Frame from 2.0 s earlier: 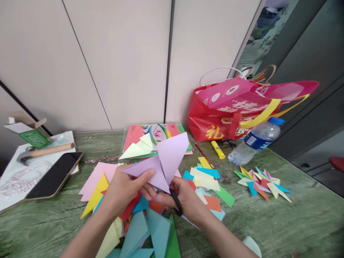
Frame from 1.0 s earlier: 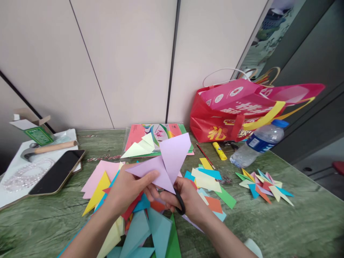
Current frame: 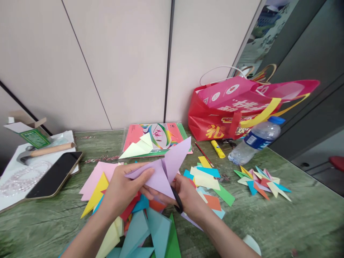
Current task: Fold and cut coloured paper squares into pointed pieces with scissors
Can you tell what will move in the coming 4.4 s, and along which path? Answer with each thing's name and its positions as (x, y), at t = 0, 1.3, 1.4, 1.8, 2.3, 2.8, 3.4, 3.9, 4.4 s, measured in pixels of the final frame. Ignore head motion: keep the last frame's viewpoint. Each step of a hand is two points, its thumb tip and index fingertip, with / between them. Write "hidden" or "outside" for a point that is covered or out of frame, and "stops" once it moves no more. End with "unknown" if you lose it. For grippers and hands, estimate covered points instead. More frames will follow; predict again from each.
black-handled scissors: (176, 198) (176, 199) (176, 198) (177, 199) (177, 198) (177, 198) (171, 192) (166, 201) (164, 204)
large lilac folded paper: (170, 163) (170, 162) (170, 162) (170, 162) (169, 162) (169, 162) (168, 160) (155, 169) (148, 197)
left hand: (157, 171)/(159, 164) (157, 171)/(160, 164) (157, 172)/(160, 164) (157, 172)/(159, 164) (157, 172)/(159, 164) (157, 172)/(159, 164) (153, 174)/(148, 186) (139, 170)/(132, 137) (144, 180)/(151, 185)
right hand: (156, 204)/(159, 182) (155, 206)/(158, 185) (155, 205)/(158, 186) (155, 206)/(158, 185) (155, 206)/(158, 186) (155, 201)/(159, 190) (156, 195)/(164, 190) (164, 198)/(161, 192) (168, 205)/(157, 199)

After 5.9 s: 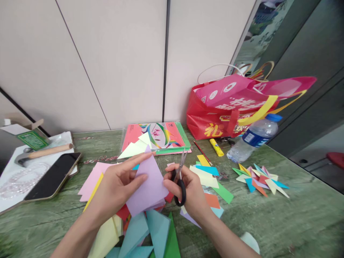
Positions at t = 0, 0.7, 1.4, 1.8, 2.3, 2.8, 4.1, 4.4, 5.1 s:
black-handled scissors: (179, 181) (171, 201) (169, 199) (169, 198) (169, 200) (171, 201) (175, 203) stops
large lilac folded paper: (147, 186) (143, 183) (142, 185) (142, 186) (143, 188) (144, 189) (149, 191) stops
left hand: (150, 175)/(151, 154) (145, 175)/(142, 148) (144, 175)/(144, 149) (144, 176)/(143, 149) (144, 177)/(143, 148) (145, 178)/(147, 150) (150, 180)/(153, 163) (150, 181)/(154, 162) (151, 183)/(154, 160)
right hand: (163, 182)/(168, 171) (154, 211)/(155, 196) (153, 214)/(158, 199) (153, 211)/(160, 202) (157, 221)/(158, 200) (156, 218)/(160, 200) (153, 217)/(159, 196) stops

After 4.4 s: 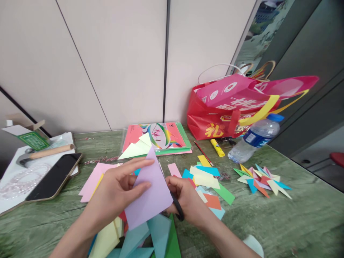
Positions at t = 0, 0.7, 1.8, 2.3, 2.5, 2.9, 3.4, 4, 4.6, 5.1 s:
black-handled scissors: (176, 204) (176, 204) (177, 206) (177, 207) (177, 207) (177, 207) (177, 205) (176, 203) (173, 192) (175, 201)
large lilac folded paper: (149, 192) (151, 193) (152, 201) (153, 202) (153, 202) (152, 202) (151, 203) (151, 203) (149, 198) (153, 204)
right hand: (155, 217)/(160, 196) (155, 218)/(159, 196) (155, 208)/(161, 197) (156, 215)/(158, 197) (157, 215)/(161, 198) (156, 220)/(162, 199) (157, 228)/(163, 200) (160, 219)/(165, 201) (155, 209)/(161, 193) (155, 211)/(165, 197)

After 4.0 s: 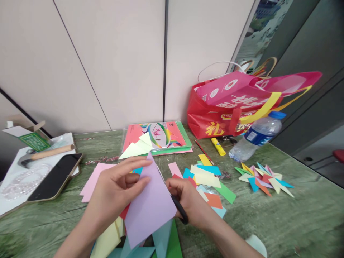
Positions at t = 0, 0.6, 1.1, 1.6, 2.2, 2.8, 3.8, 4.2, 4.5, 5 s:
black-handled scissors: (176, 203) (173, 192) (175, 201) (177, 204) (177, 204) (178, 204) (175, 196) (175, 194) (185, 176) (186, 175)
large lilac folded paper: (150, 204) (149, 198) (153, 204) (155, 208) (154, 208) (155, 212) (156, 213) (156, 213) (152, 197) (160, 174)
left hand: (149, 179)/(151, 164) (149, 175)/(148, 162) (154, 180)/(156, 165) (157, 181)/(162, 168) (156, 182)/(162, 167) (158, 183)/(162, 169) (159, 188)/(167, 174) (160, 189)/(168, 174) (154, 178)/(151, 157) (148, 180)/(157, 189)
right hand: (160, 219)/(166, 201) (155, 209)/(161, 193) (155, 211)/(165, 197) (154, 212)/(165, 196) (154, 212)/(166, 197) (155, 211)/(167, 197) (156, 211)/(163, 196) (156, 207)/(165, 197) (172, 172)/(175, 171) (176, 166)/(173, 169)

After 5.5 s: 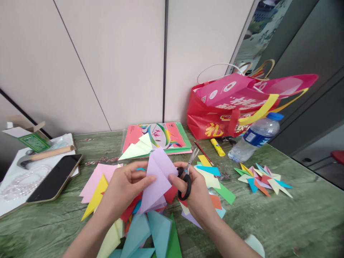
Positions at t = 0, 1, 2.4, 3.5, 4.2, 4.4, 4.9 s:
black-handled scissors: (186, 178) (178, 184) (168, 196) stops
large lilac folded paper: (158, 178) (145, 155) (152, 162) stops
left hand: (159, 177)/(154, 165) (144, 164)/(146, 180) (149, 173)/(141, 190) (150, 171)/(151, 186) (150, 173)/(147, 190) (150, 172)/(147, 190) (151, 173)/(151, 190)
right hand: (170, 174)/(173, 167) (161, 183)/(162, 176) (155, 214)/(154, 194) (154, 216)/(156, 199) (154, 219)/(154, 196) (154, 214)/(155, 198) (154, 208)/(156, 200)

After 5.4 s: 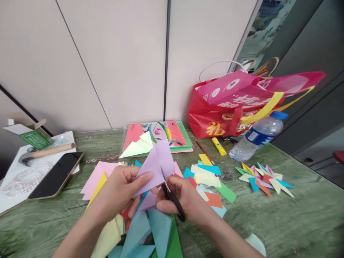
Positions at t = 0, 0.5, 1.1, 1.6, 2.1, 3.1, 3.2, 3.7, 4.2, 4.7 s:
large lilac folded paper: (156, 166) (156, 165) (152, 172) (152, 181) (151, 182) (151, 185) (152, 187) (154, 187) stops
left hand: (156, 176)/(154, 194) (154, 175)/(156, 194) (146, 167)/(135, 189) (153, 172)/(142, 191) (152, 173)/(139, 193) (152, 169)/(144, 189) (154, 171)/(146, 191) stops
right hand: (156, 217)/(157, 196) (156, 213)/(155, 194) (154, 216)/(157, 198) (154, 223)/(154, 197) (153, 223)/(156, 201) (155, 225)/(156, 205) (155, 226)/(155, 199) (156, 223)/(156, 183) (153, 219)/(156, 183) (152, 216)/(157, 186)

